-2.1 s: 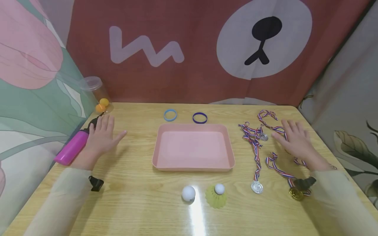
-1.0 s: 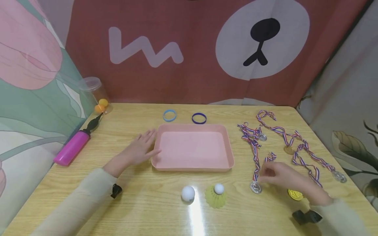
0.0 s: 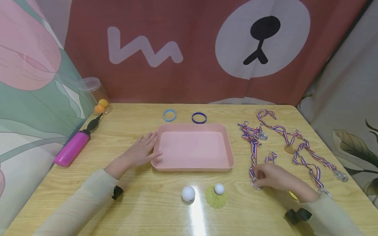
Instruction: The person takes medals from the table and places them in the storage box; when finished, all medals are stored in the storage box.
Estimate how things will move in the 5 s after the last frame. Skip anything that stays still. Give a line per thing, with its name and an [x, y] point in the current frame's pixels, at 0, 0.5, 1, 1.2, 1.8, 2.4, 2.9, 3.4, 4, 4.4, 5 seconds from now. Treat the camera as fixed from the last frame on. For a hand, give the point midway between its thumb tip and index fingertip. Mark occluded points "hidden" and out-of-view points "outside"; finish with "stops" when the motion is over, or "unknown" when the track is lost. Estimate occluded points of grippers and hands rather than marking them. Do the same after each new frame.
silver medal with striped ribbon: [256, 185] [258, 184] [267, 165] [273, 146] [280, 112] [250, 111] [208, 120] [181, 134] [171, 148] [167, 158] [164, 164]
right hand: [256, 183] [259, 181] [266, 161] [275, 143] [285, 107] [252, 105] [208, 116] [181, 130] [171, 144] [171, 155] [168, 162]

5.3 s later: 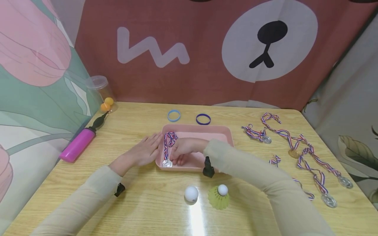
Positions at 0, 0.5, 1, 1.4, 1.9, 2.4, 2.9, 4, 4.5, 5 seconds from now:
silver medal with striped ribbon: [267, 140] [267, 140] [267, 140] [267, 140] [267, 140] [267, 140] [267, 140] [278, 119] [286, 110] [272, 108]
right hand: [174, 161] [179, 144] [218, 123] [254, 119] [271, 131] [267, 139] [268, 142] [280, 114] [287, 104] [270, 99]

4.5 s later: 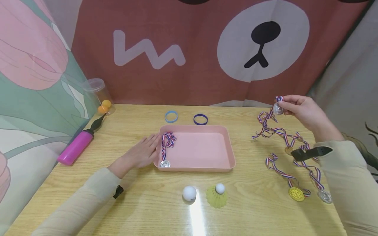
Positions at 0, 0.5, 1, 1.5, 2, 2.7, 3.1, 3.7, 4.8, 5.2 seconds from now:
silver medal with striped ribbon: [279, 108] [264, 106] [237, 113] [205, 121] [191, 126] [185, 152] [184, 161] [181, 163] stops
right hand: [281, 103] [264, 98] [235, 106] [204, 115] [187, 121] [184, 149] [184, 156] [181, 156] [181, 157] [186, 145]

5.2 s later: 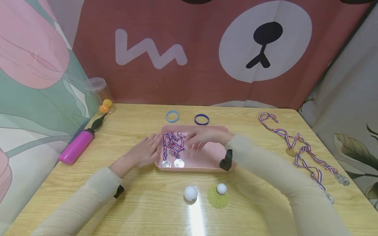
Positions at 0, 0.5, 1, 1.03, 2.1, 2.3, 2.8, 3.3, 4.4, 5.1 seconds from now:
bronze medal with striped ribbon: [291, 151] [291, 151] [291, 151] [291, 151] [291, 152] [291, 152] [289, 150] [289, 133] [293, 100] [269, 80]
right hand: [188, 146] [232, 127] [279, 132] [281, 133] [293, 152] [291, 152] [290, 145] [290, 128] [298, 94] [273, 72]

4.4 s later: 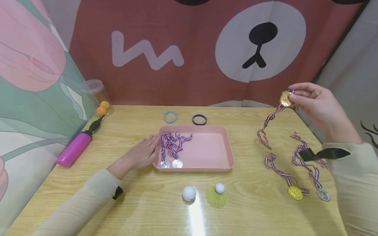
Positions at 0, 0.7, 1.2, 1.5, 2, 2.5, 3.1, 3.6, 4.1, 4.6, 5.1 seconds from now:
bronze medal with striped ribbon: [287, 99] [263, 80] [229, 92] [210, 102] [193, 119] [195, 136] [193, 159] [191, 162] stops
right hand: [292, 93] [267, 72] [231, 84] [210, 94] [191, 113] [193, 132] [192, 156] [191, 159] [189, 161] [190, 160] [195, 153]

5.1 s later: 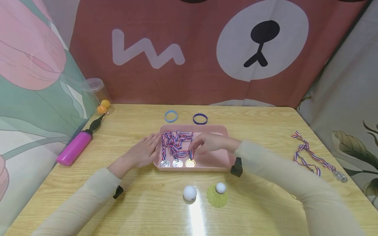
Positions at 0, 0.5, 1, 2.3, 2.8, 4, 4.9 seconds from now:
gold medal with striped ribbon: [296, 193] [296, 193] [296, 193] hidden [291, 186] [282, 149] [276, 114]
right hand: [196, 152] [228, 130] [272, 143] unknown

